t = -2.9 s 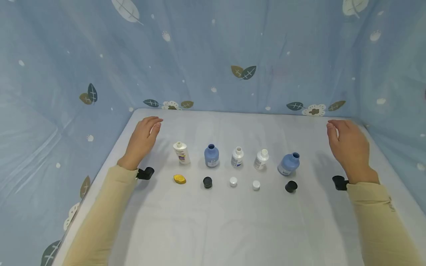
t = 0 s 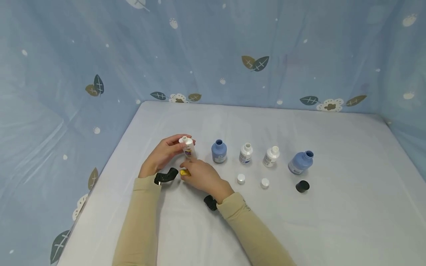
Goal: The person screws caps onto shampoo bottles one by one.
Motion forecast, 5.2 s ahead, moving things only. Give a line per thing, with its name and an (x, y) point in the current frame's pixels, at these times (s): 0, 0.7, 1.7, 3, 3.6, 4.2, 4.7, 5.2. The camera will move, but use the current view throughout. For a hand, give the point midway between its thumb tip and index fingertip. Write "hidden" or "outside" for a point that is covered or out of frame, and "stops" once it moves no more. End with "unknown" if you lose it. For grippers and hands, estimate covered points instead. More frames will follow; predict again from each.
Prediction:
yellow oval bottle cap: (185, 173) (186, 171) (188, 138) stops
right hand: (179, 174) (181, 173) (183, 138) (182, 139) (181, 141) (186, 139) (185, 137) (180, 142)

